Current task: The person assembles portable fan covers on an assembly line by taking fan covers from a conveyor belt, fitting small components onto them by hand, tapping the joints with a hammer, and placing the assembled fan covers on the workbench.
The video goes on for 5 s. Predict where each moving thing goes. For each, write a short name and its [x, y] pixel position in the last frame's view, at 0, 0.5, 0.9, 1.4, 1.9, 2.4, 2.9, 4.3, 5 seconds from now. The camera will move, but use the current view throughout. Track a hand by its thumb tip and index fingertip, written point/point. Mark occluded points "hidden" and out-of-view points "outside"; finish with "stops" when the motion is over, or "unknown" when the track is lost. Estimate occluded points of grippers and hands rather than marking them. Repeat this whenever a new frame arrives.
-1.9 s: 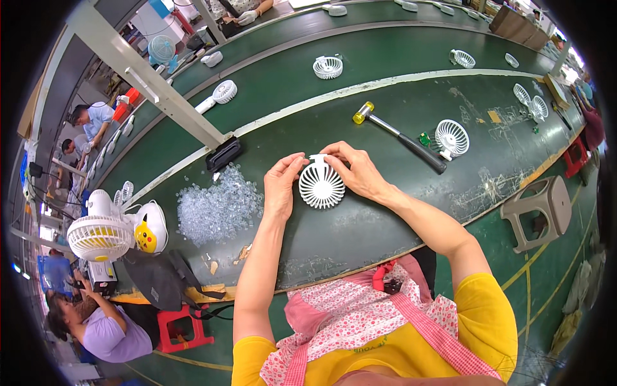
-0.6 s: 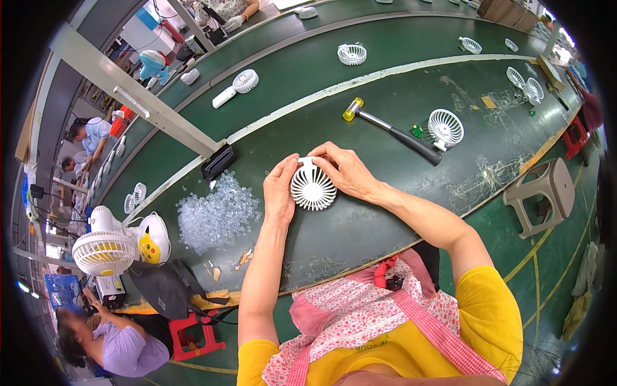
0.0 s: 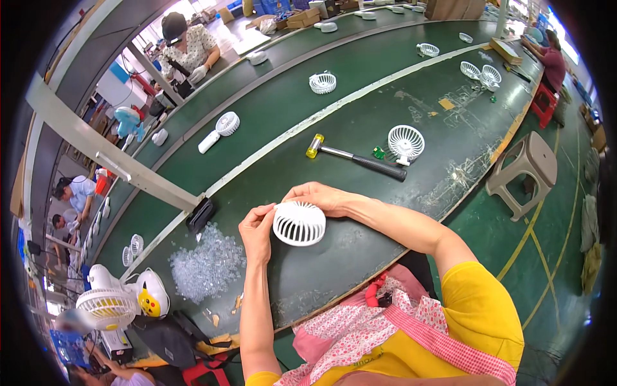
white fan cover with wired circuit board: [299, 223] [295, 218] [306, 223] [288, 176] [270, 205] [281, 205] [278, 206] [289, 210] [292, 217]
white fan cover with wired circuit board: [323, 83] [323, 83] [323, 83] [323, 83] [323, 83] [323, 83] [378, 49] [386, 111] [386, 111]
left hand: [274, 211]/[273, 205] [270, 206]/[271, 196] [280, 208]/[280, 200] [254, 208]/[250, 208] [264, 209]/[253, 195] [300, 224]/[301, 215] [299, 231]/[298, 222] [280, 204]/[278, 198] [287, 211]/[282, 204]
right hand: [288, 201]/[282, 205] [285, 196]/[280, 200] [291, 200]/[286, 204] [294, 159]/[292, 156] [272, 198]/[266, 191] [316, 118]/[315, 103] [374, 74]/[378, 64] [296, 205]/[285, 191] [296, 206]/[292, 200]

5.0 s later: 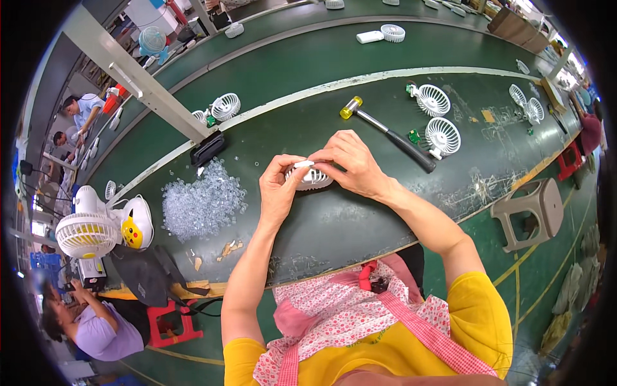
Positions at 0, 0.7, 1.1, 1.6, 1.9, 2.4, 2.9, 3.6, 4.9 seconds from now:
white fan cover with wired circuit board: [309, 177] [327, 185] [316, 174] [316, 73] [452, 58] stops
white fan cover with wired circuit board: [226, 106] [226, 106] [226, 106] [226, 106] [284, 85] [296, 97] [313, 153] [276, 154] [318, 166]
left hand: [306, 169]/[302, 160] [299, 168]/[299, 164] [306, 171]/[302, 165] [298, 155]/[289, 142] [303, 153]/[297, 144] [284, 153]/[276, 139] [312, 185]/[326, 178] [299, 168]/[300, 158] [327, 184]/[322, 167]
right hand: [317, 166]/[316, 158] [316, 164]/[318, 159] [316, 171]/[317, 164] [340, 70]/[341, 67] [300, 88]/[300, 77] [332, 108]/[323, 106] [330, 145]/[318, 141] [314, 172]/[313, 167] [375, 132]/[376, 120]

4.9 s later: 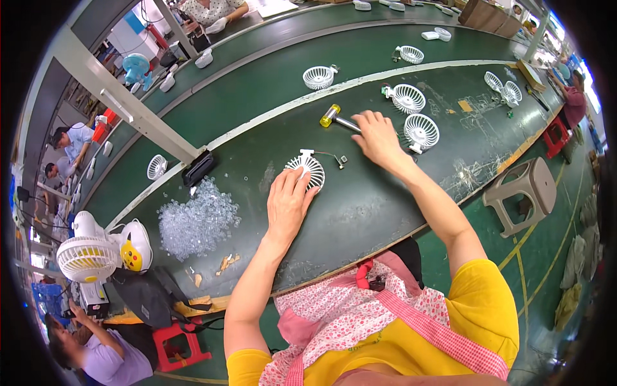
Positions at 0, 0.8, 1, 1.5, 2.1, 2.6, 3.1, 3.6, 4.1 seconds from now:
white fan cover with wired circuit board: [305, 174] [305, 179] [305, 180] [298, 189] [302, 193] [312, 98] [424, 48] stops
white fan cover with wired circuit board: [318, 77] [318, 77] [318, 77] [318, 77] [318, 77] [318, 77] [400, 57] [342, 29] [249, 106]
white fan cover with wired circuit board: [157, 167] [157, 167] [157, 167] [157, 167] [157, 167] [157, 167] [157, 167] [157, 167] [234, 112]
left hand: [315, 189]/[308, 174] [245, 169]/[239, 160] [230, 175]/[225, 173] [273, 166]/[276, 158] [281, 173]/[281, 165] [272, 170]/[274, 159] [282, 173]/[283, 165] [290, 168]/[291, 164] [296, 167]/[296, 164]
right hand: [356, 136]/[356, 124] [340, 139]/[335, 128] [319, 158]/[314, 150] [301, 162]/[299, 156] [298, 167]/[296, 163] [307, 95]/[307, 90] [395, 67]/[398, 61] [341, 44]/[344, 41] [261, 114]/[256, 110]

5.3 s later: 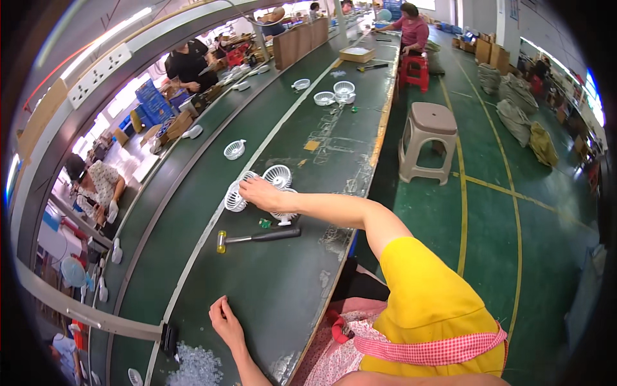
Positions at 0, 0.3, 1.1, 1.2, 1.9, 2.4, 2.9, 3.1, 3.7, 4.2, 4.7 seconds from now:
white fan cover with wired circuit board: [236, 197] [220, 230] [228, 282] [228, 283] [201, 315] [206, 310] [229, 304] [237, 302] [238, 301] [239, 302] [239, 313]
white fan cover with wired circuit board: [249, 182] [273, 194] stops
yellow-headed hammer with black grip: [256, 237] [256, 237] [256, 237] [256, 237] [256, 237] [256, 237] [256, 237] [256, 237] [227, 246] [251, 253] [250, 252]
left hand: [223, 304]/[224, 300] [217, 308]/[210, 301] [230, 310]/[226, 298] [237, 310]/[230, 296] [220, 312]/[214, 306] [223, 312]/[218, 313] [222, 307]/[209, 304] [238, 306]/[227, 302] [244, 305]/[232, 302] [189, 330]/[185, 330] [183, 338]/[182, 339]
right hand: [245, 200]/[238, 195] [237, 230]/[230, 226] [220, 271]/[214, 269] [218, 273]/[214, 271] [225, 308]/[225, 306] [223, 304]/[220, 304] [216, 290]/[217, 290] [229, 283]/[227, 280] [223, 254]/[213, 248] [233, 260]/[223, 258] [228, 294]/[227, 292]

